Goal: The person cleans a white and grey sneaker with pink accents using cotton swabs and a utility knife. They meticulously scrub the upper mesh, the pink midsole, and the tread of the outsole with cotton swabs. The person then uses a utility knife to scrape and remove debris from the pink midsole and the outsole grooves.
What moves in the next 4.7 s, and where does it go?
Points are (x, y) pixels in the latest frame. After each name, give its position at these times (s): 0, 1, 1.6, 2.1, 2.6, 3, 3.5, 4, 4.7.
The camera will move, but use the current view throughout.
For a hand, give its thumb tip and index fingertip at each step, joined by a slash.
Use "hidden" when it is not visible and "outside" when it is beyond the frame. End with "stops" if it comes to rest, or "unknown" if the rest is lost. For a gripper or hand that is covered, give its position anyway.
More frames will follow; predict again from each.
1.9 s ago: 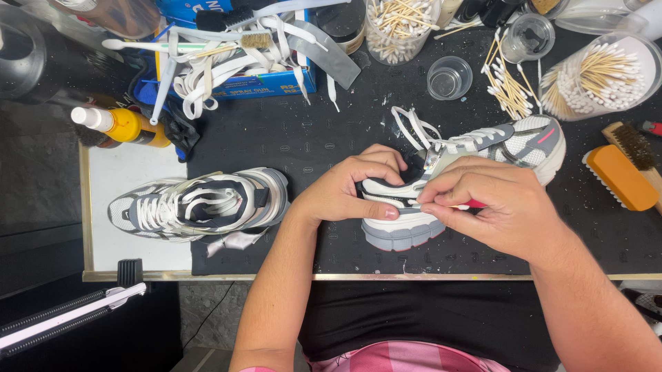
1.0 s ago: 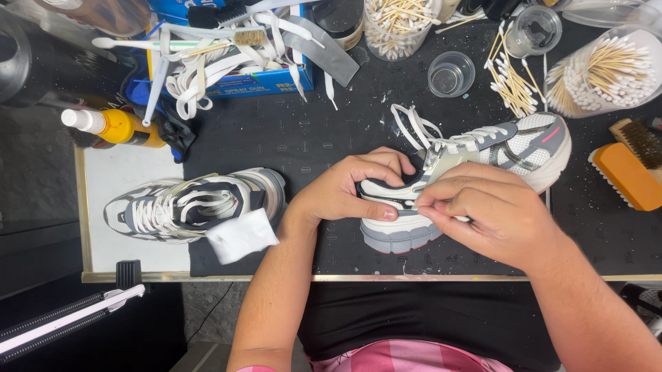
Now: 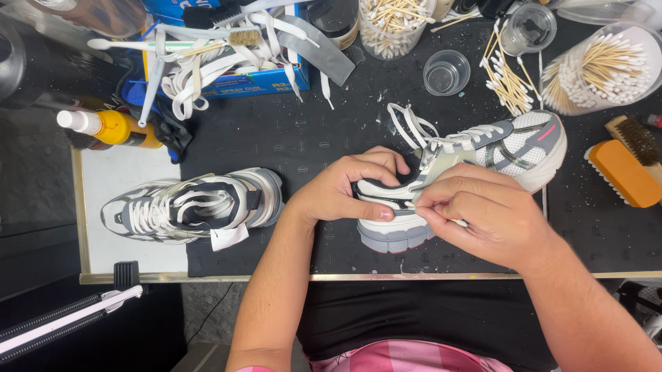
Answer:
white and grey sneaker with pink accents: (456, 162) (457, 163) (458, 165) (459, 165) (466, 186) (456, 188) (469, 191) (470, 183) (484, 175)
wooden cotton swab: (437, 214) (437, 212) (433, 216) (433, 217) (573, 153) (563, 166) (569, 127) (523, 125) (561, 110)
left hand: (390, 223)/(397, 195) (390, 224)/(395, 197) (392, 226)/(399, 199) (394, 230)/(400, 199) (400, 258)/(409, 215) (397, 253)/(399, 227) (410, 170)/(470, 151) (400, 206)/(412, 192) (338, 224)/(345, 198)
right hand: (419, 210)/(444, 213) (422, 212)/(451, 218) (417, 216)/(440, 219) (419, 222)/(436, 222) (594, 153)/(574, 165) (585, 169)/(564, 180) (578, 138)/(586, 137) (536, 124)/(539, 129) (576, 113)/(562, 122)

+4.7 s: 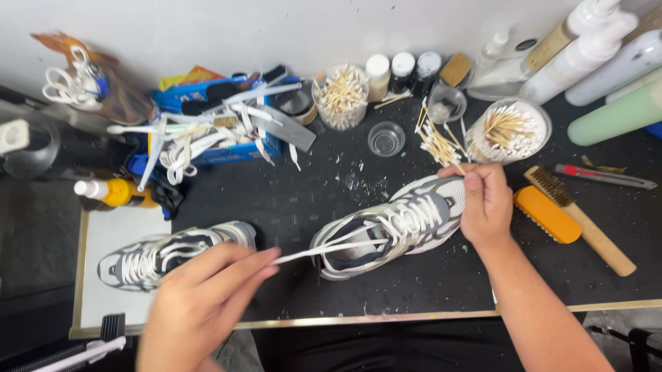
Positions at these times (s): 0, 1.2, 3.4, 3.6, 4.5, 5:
white and grey sneaker with paper tag: (171, 256) (171, 256) (171, 256) (171, 256) (239, 262) (313, 233)
wooden cotton swab: (461, 170) (445, 170) (452, 172) (446, 180) hidden hidden
left hand: (267, 274)/(270, 253) (357, 252)/(367, 241) outside (253, 228)/(250, 207) (229, 289)/(214, 228) (295, 258)/(299, 215)
right hand: (470, 173)/(467, 179) (453, 172)/(454, 182) (459, 178)/(457, 181) (443, 182)/(452, 181) (339, 272)/(334, 196) (355, 256)/(357, 190)

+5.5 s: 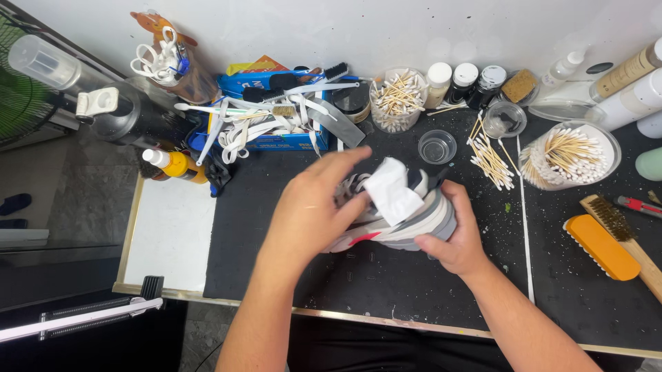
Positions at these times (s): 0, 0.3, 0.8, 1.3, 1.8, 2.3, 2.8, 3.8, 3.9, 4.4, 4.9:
white and grey sneaker with paper tag: (378, 212) (354, 219) (347, 219) (396, 230) (397, 220) (400, 212) (408, 211) (397, 228) (397, 227) stops
wooden cotton swab: hidden hidden hidden hidden hidden hidden (544, 179) (480, 141) (476, 137) (472, 125) (462, 146)
left hand: (364, 202)/(360, 159) (280, 265)/(280, 185) (344, 215)/(352, 173) (403, 235)/(403, 177) (407, 211)/(406, 174) (402, 204)/(405, 167) (397, 204)/(399, 164) (407, 216)/(407, 180) (407, 215)/(407, 179) (407, 210)/(407, 174) (402, 209)/(402, 177)
right hand: (421, 236)/(432, 185) (448, 215)/(412, 217) (427, 239)/(422, 231) (569, 178)/(576, 177) (569, 149)/(568, 139) (619, 124)/(623, 115) (536, 171)/(545, 169) (473, 142)/(476, 137) (471, 140)/(473, 134) (471, 136)/(476, 134) (448, 146)/(452, 147)

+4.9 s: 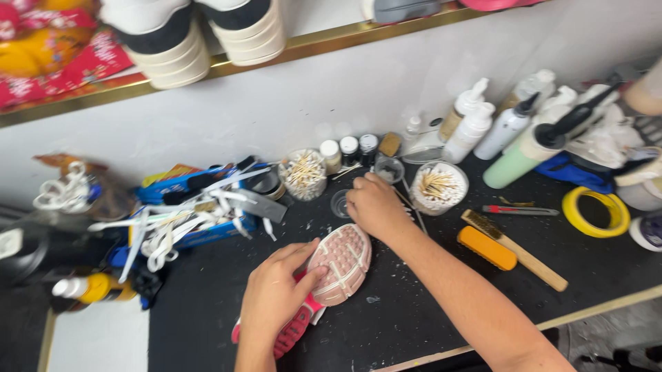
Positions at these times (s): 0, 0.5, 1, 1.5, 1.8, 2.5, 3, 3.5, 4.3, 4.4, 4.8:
wooden cotton swab: (357, 203) (358, 219) (376, 222) (369, 236) (369, 225) (353, 208) (367, 232) (356, 232) (361, 266) (363, 261) (365, 257)
left hand: (323, 269)/(316, 242) (329, 285)/(313, 242) (328, 297)/(319, 243) stops
right hand: (350, 205)/(353, 205) (360, 221)/(356, 217) (372, 224)/(375, 222) (366, 238)/(367, 235) (365, 227)/(367, 223) (353, 211)/(358, 209) (367, 234)/(368, 230) (360, 236)/(359, 229) (363, 271)/(363, 264) (364, 268)/(364, 261) (364, 264)/(366, 256)

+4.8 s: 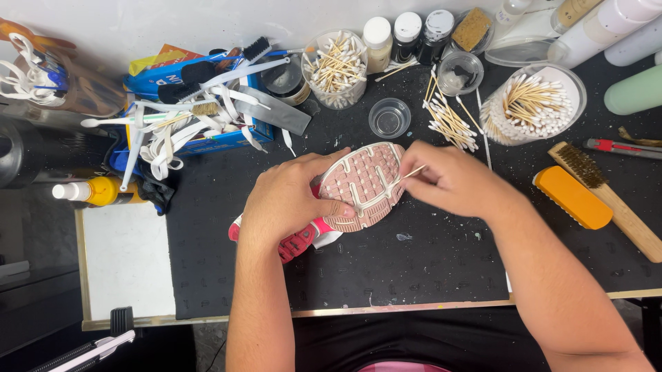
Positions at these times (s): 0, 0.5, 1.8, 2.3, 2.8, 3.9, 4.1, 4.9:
wooden cotton swab: (407, 177) (393, 188) (393, 168) (393, 177) (419, 119) (396, 166) (394, 169) (392, 171)
right hand: (405, 186)/(409, 175) (397, 191)/(399, 184) (386, 174)/(391, 167) (387, 186)/(389, 177) (414, 124)/(413, 118) (395, 165)/(394, 160) (390, 172)/(391, 163) (389, 178)/(389, 169)

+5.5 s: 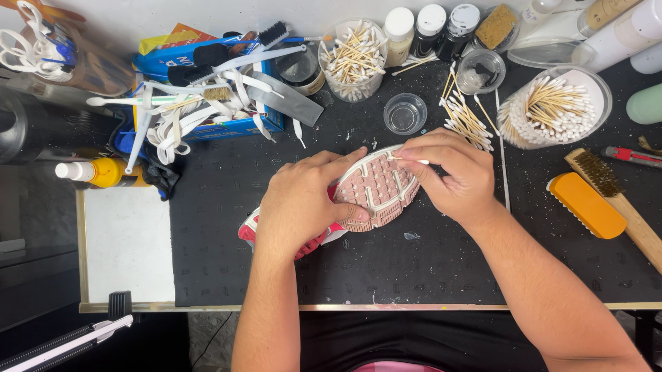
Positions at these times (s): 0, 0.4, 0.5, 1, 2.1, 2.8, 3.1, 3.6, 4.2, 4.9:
white and grey sneaker with paper tag: (348, 197) (348, 200) (349, 200) (348, 201) (347, 201) (346, 201) (346, 201) (338, 212) stops
wooden cotton swab: (409, 160) (412, 164) (411, 160) (410, 160) (408, 160) (406, 158) (407, 153) (367, 164) (366, 171) (372, 168)
left hand: (364, 223)/(364, 152) (364, 226)/(365, 153) (365, 227)/(365, 154) (368, 228)/(367, 154) (366, 229)/(366, 156) (365, 228)/(365, 155) (365, 230)/(366, 156) (354, 232)/(364, 167) stops
right hand: (401, 161)/(408, 153) (403, 161)/(412, 155) (401, 160)/(409, 154) (402, 156)/(408, 154) (397, 157)/(406, 154) (396, 156)/(404, 153) (398, 157)/(405, 145) (365, 172)/(364, 139) (366, 177)/(360, 148) (369, 173)/(375, 153)

